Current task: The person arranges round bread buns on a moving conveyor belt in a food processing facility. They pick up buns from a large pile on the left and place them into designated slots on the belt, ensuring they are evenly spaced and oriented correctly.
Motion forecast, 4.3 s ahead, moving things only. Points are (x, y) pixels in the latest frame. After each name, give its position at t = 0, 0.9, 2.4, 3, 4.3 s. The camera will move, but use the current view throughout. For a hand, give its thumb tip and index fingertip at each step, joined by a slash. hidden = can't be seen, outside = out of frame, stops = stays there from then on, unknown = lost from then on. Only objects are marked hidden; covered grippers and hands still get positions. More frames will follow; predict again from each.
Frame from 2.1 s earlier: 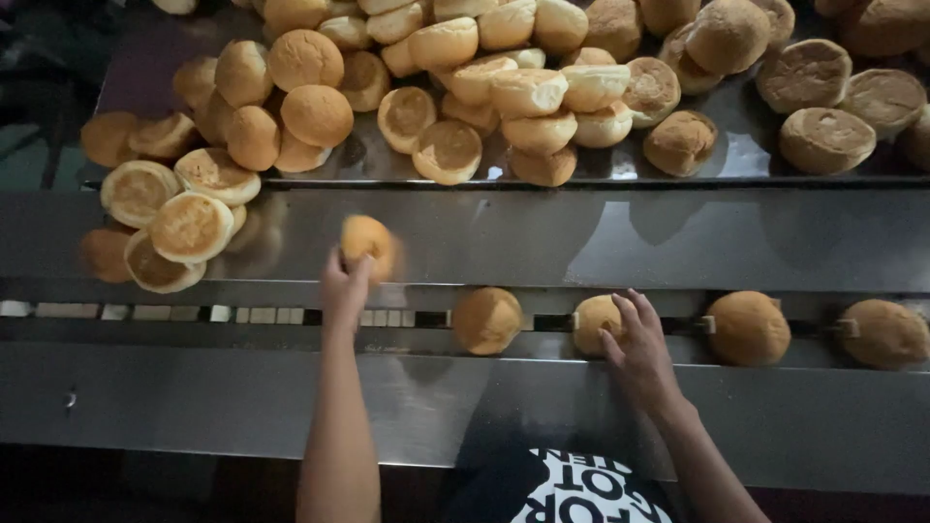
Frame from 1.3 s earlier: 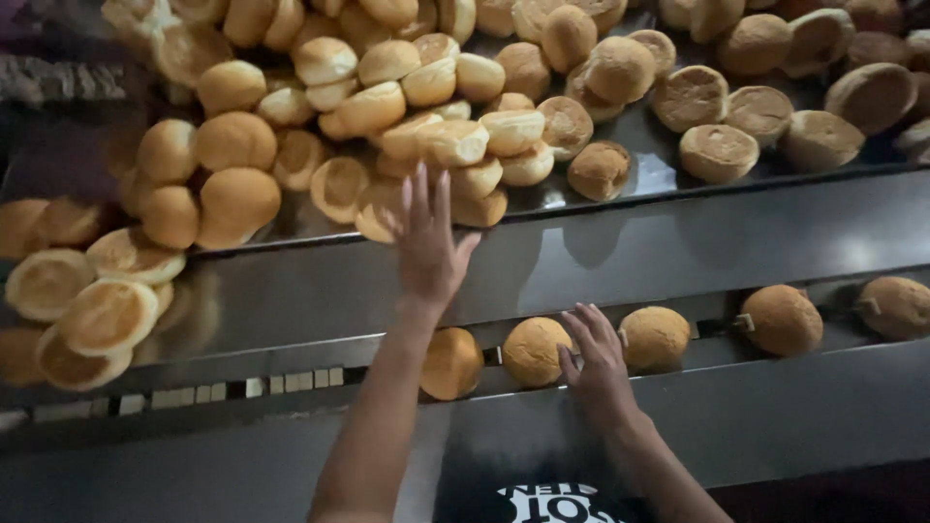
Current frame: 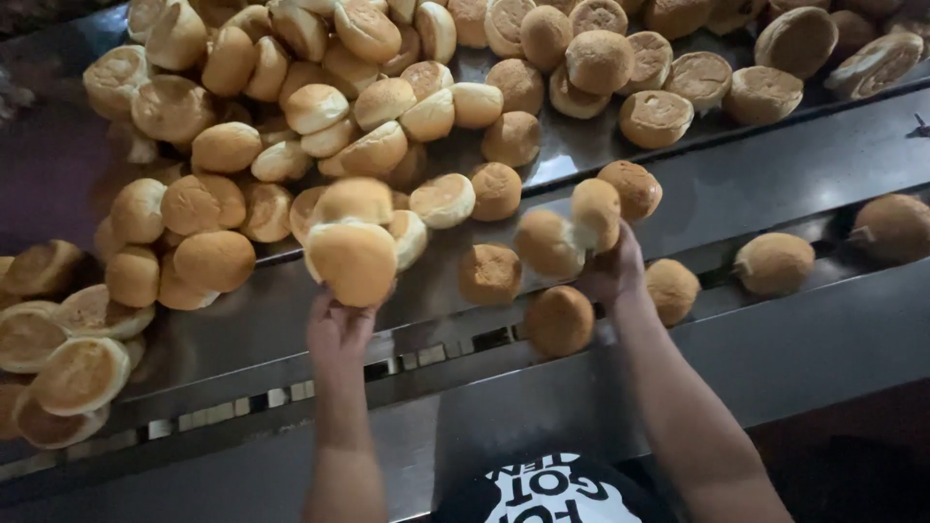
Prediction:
round golden bun: (559, 237) (559, 298) (720, 276) stops
creased golden bun: hidden (474, 334) (637, 296) (695, 276) (695, 276)
round golden bun: (352, 261) (341, 371) (341, 371) (341, 371) (763, 266)
round golden bun: hidden (276, 383) (276, 383) (545, 320) (765, 251)
round golden bun: hidden hidden (533, 316) (418, 319) (477, 340)
left hand: (333, 282)/(330, 261) (469, 366)/(445, 316) (526, 341)/(513, 311) (415, 361)/(388, 328) (475, 390)/(479, 354)
right hand: (597, 216)/(572, 208) (585, 277)/(565, 285) (638, 329)/(640, 287) (544, 369)/(540, 313) (768, 252)/(783, 243)

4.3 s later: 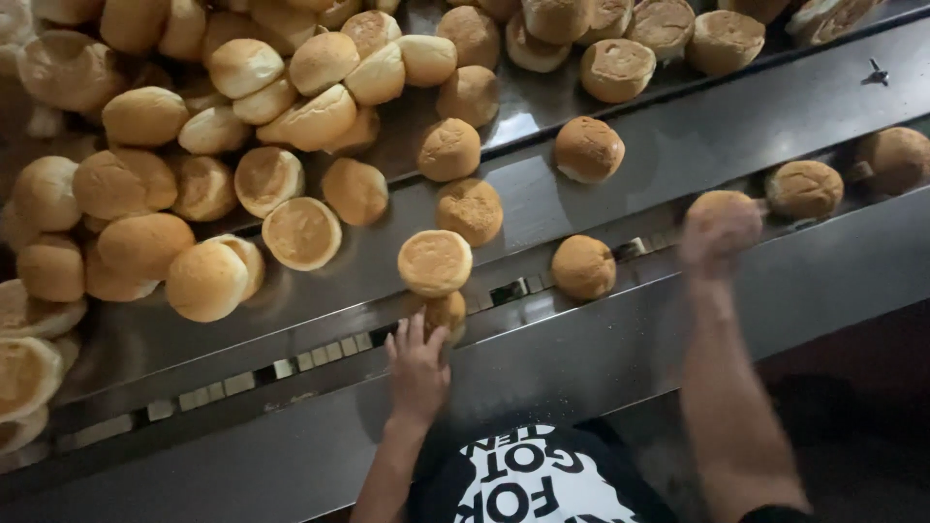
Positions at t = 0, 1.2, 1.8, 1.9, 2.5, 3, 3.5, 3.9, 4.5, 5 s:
round golden bun: (722, 221) (802, 192) hidden hidden hidden hidden hidden hidden hidden hidden
round golden bun: (440, 312) (656, 245) (656, 245) (656, 245) (656, 245) (656, 245) hidden hidden hidden hidden
round golden bun: (434, 263) (382, 324) (552, 325) (552, 325) (552, 325) (552, 325) (552, 325) (552, 325) (552, 325) hidden
creased golden bun: (469, 212) (471, 230) (508, 289) (621, 272) (621, 272) (621, 272) (621, 272) hidden hidden hidden
browned round bun: (589, 150) (589, 150) (589, 150) (589, 150) (514, 198) (403, 330) (297, 452) stops
round golden bun: (302, 234) (302, 234) (302, 234) (302, 234) (302, 234) (327, 261) (355, 349) (268, 341) (317, 365) (244, 398)
round golden bun: (269, 180) (269, 180) (269, 180) (269, 180) (269, 180) (269, 180) (269, 180) (269, 180) (328, 295) (409, 339)
round golden bun: (355, 192) (355, 192) (355, 192) (355, 192) (355, 192) (355, 192) (383, 211) (399, 324) (357, 392) (357, 392)
left hand: (443, 362)/(445, 326) (374, 333)/(368, 336) (400, 298)/(384, 276) (410, 274)/(389, 245) (441, 272)/(434, 241) (356, 274)/(356, 254) (345, 350)/(344, 336) (275, 337)/(285, 321) (337, 338)/(343, 329) (292, 347)/(293, 343)
right hand: (727, 206)/(742, 196) (489, 252)/(485, 210) (541, 274)/(547, 242) (563, 224)/(575, 191) (535, 228)/(540, 185) (455, 346)/(426, 307) (422, 236)/(401, 193) (465, 326)/(444, 301) (391, 311)/(346, 288) (460, 287)/(475, 289)

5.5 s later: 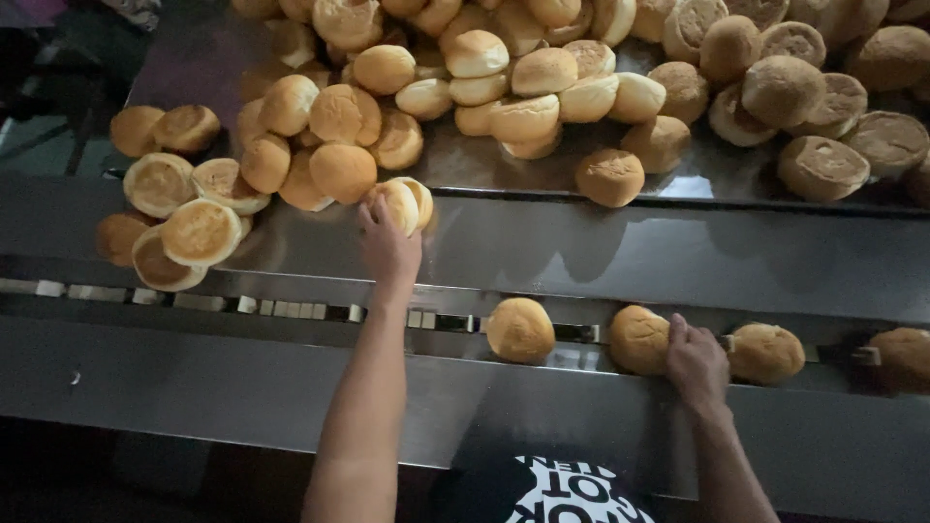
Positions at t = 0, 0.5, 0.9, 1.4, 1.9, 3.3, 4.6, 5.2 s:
round golden bun: (641, 338) (858, 319) (858, 319) (858, 319) (858, 319) hidden hidden hidden
pale golden bun: (392, 208) (544, 309) (474, 336) (461, 322) (519, 321) (519, 321) (519, 321) hidden
pale golden bun: (418, 203) (581, 306) (543, 337) (558, 333) (637, 333) (637, 333) hidden hidden
browned round bun: (610, 177) (610, 177) (610, 177) (610, 177) (612, 176) outside stops
round golden bun: hidden hidden hidden hidden hidden (467, 320) (850, 347) (850, 347)
round golden bun: hidden hidden hidden hidden hidden (634, 138) (550, 246) (574, 323)
creased golden bun: hidden hidden hidden hidden hidden (576, 151) (512, 278) (467, 315)
left hand: (418, 228)/(377, 197) (550, 348)/(534, 291) (479, 364)/(467, 324) (461, 356)/(458, 324) (528, 264)/(510, 225) (441, 332)/(420, 306) (536, 300)/(522, 258) (472, 334)/(466, 297)
right hand: (672, 318)/(673, 339) (582, 314)/(599, 277) (549, 350)/(554, 310) (543, 366)/(549, 325) (609, 204)/(640, 153) (577, 274)/(577, 244) (573, 258)/(546, 262) (598, 324)/(585, 323)

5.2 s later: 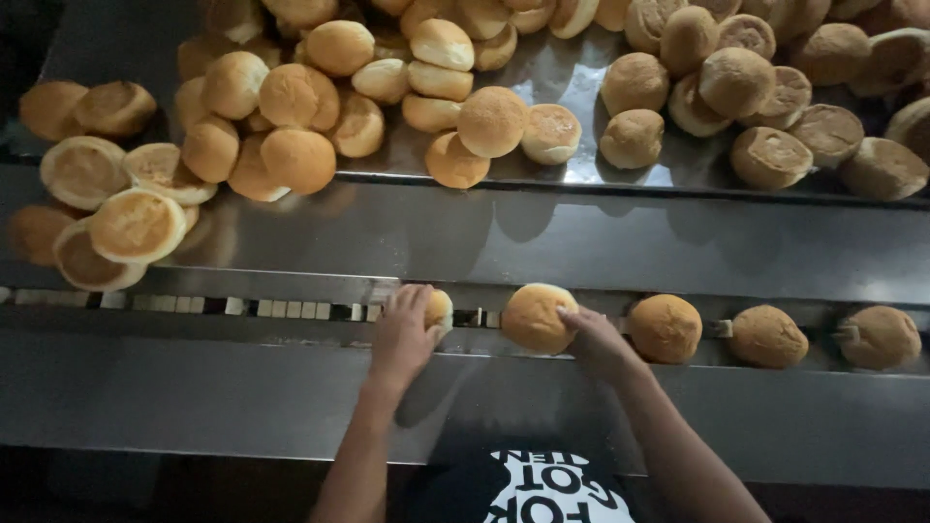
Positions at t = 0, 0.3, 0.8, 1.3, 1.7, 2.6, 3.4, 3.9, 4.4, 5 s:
round golden bun: (539, 318) (574, 316) (700, 234) (700, 234) (700, 234) (700, 234) hidden hidden hidden hidden
creased golden bun: (430, 311) (488, 315) (660, 245) (660, 245) (660, 245) (660, 245) (660, 245) hidden hidden hidden
round golden bun: (493, 121) (493, 121) (505, 112) (510, 222) (493, 229) (503, 242) (503, 242) (503, 242) (503, 242) (603, 274)
round golden bun: (456, 161) (456, 161) (455, 147) (465, 208) (452, 216) (452, 242) (452, 242) (474, 232) (488, 237) (521, 298)
round golden bun: (631, 138) (631, 138) (631, 138) (629, 132) (556, 274) (602, 325) outside stops
round golden bun: (635, 84) (635, 84) (635, 84) (635, 84) (635, 84) (587, 270) (661, 306) (872, 277) stops
round golden bun: (770, 157) (770, 157) (770, 157) (770, 157) (770, 157) (770, 157) (770, 157) (762, 151) (647, 309) (812, 294)
left hand: (436, 329)/(430, 291) (482, 286)/(473, 253) (508, 153)/(492, 103) (495, 262)/(510, 228) (459, 269)/(470, 211) (581, 315)/(598, 282) (605, 348)/(606, 305) (473, 288)/(469, 216) (485, 269)/(483, 236) (503, 317)/(503, 298)
right hand: (562, 315)/(550, 314) (578, 311)/(595, 304) (644, 251)/(650, 248) (615, 163)/(642, 121) (555, 318)/(558, 267) (580, 348)/(581, 322) (738, 261)/(771, 231) (736, 182)/(753, 160) (610, 320)/(608, 324) (568, 319)/(574, 263)

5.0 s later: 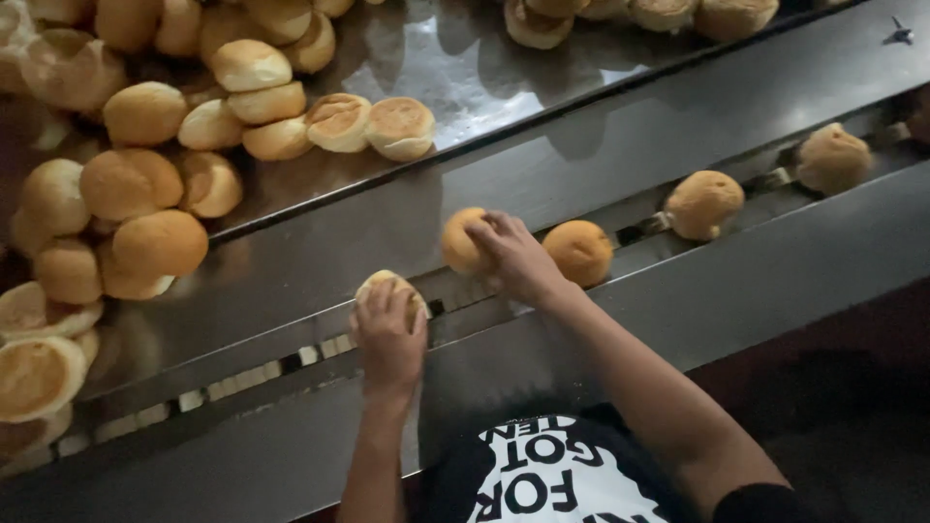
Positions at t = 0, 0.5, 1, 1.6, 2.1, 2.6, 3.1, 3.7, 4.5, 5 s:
round golden bun: (469, 241) (476, 278) (430, 178) (430, 178) (430, 178) (430, 178) hidden hidden hidden hidden
round golden bun: (389, 302) (383, 316) (473, 252) (473, 252) (473, 252) (473, 252) (473, 252) hidden hidden hidden
round golden bun: (400, 128) (400, 128) (378, 126) (398, 261) (333, 339) (333, 339) (333, 339) (333, 339) hidden hidden
round golden bun: (340, 122) (340, 122) (340, 122) (372, 164) (373, 272) (339, 374) (391, 321) (431, 308) (499, 295) (499, 295)
round golden bun: hidden hidden hidden hidden (313, 278) (282, 359) (396, 329) (319, 419) stops
stuck-together golden buns: hidden hidden hidden hidden hidden hidden hidden hidden (355, 233) (502, 121)
cluster of golden buns: hidden hidden outside outside outside outside outside (117, 473) (124, 350) (272, 191)
left hand: (419, 312)/(411, 293) (435, 325)/(415, 295) (372, 211)/(346, 164) (378, 181)/(366, 147) (348, 269)/(371, 265) (318, 383)/(327, 379) (368, 326)/(351, 313) (321, 375)/(287, 358) (225, 335)/(179, 315) (475, 223)/(416, 135)
right hand: (487, 285)/(465, 230) (522, 292)/(501, 255) (388, 165)/(377, 113) (461, 268)/(451, 260) (450, 284)/(449, 232) (439, 278)/(447, 283) (473, 268)/(485, 255) (420, 331)/(394, 312) (391, 219)/(374, 174) (533, 150)/(537, 131)

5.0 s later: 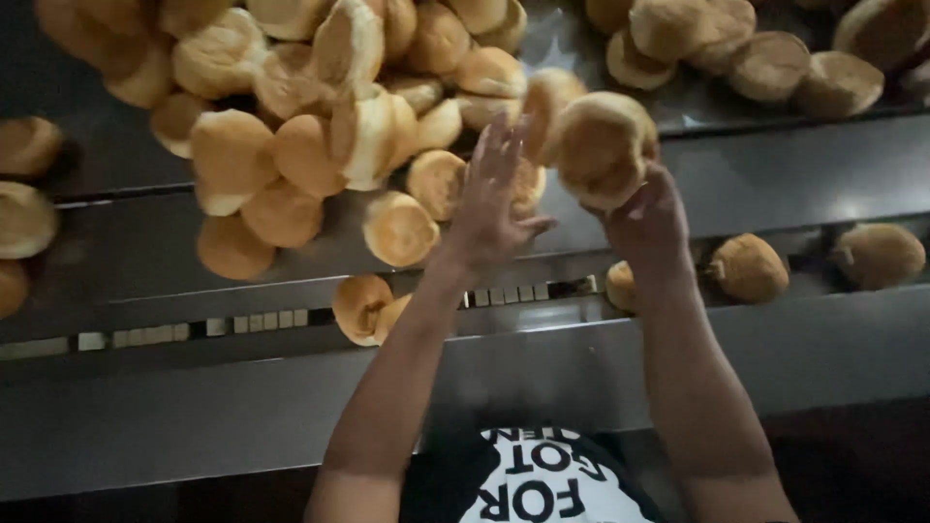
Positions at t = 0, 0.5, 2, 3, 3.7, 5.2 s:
stuck-together golden buns: (599, 145) (652, 257) hidden hidden hidden hidden
round golden bun: hidden (507, 178) (564, 279) (699, 265) stops
round golden bun: hidden hidden (675, 279) (802, 255) stops
round golden bun: (838, 84) (838, 84) (838, 84) (846, 83) (854, 221) (860, 257)
round golden bun: (767, 67) (767, 67) (767, 67) (767, 67) (773, 70) (731, 272)
left hand: (548, 235)/(520, 136) (500, 208)/(511, 161) (570, 323)/(576, 291) (678, 214)/(678, 171) (754, 104)/(768, 76) (652, 230)/(639, 182)
right hand: (623, 179)/(630, 163) (677, 269)/(670, 251) (654, 316)/(664, 281) (824, 123)/(882, 82) (878, 223)/(853, 213) (925, 191)/outside

